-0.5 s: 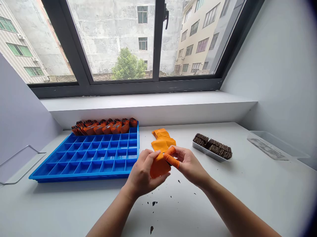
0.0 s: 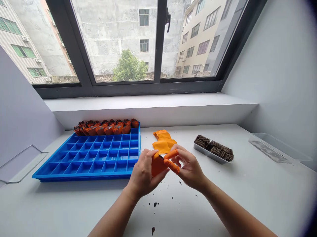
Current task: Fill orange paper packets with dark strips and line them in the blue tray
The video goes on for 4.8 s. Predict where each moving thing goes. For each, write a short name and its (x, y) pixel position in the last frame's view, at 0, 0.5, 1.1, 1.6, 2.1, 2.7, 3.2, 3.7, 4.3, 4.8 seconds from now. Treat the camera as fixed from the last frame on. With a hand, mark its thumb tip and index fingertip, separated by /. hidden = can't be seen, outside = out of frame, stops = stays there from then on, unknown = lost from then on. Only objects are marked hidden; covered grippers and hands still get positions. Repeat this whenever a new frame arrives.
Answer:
orange paper packet: (158, 165) (155, 162) (155, 160) (127, 129) stops
orange paper packet: (164, 146) (164, 146) (164, 146) (164, 146) (164, 146) (164, 146) (164, 148) (163, 148) (163, 151) (162, 154)
left hand: (166, 169)/(160, 152) (161, 165)/(157, 152) (162, 164)/(155, 150) (160, 168)/(154, 158) (161, 171)/(156, 160) (163, 171)/(163, 165) (165, 174)/(167, 170) (163, 172)/(166, 168) (157, 162)/(156, 149) (154, 158)/(155, 159)
right hand: (165, 161)/(166, 162) (161, 166)/(160, 161) (160, 157)/(159, 157) (139, 124)/(135, 125) (128, 128)/(126, 128) (146, 129)/(146, 128) (169, 147)/(172, 150) (166, 152)/(170, 152) (170, 148)/(173, 151) (168, 160)/(172, 161)

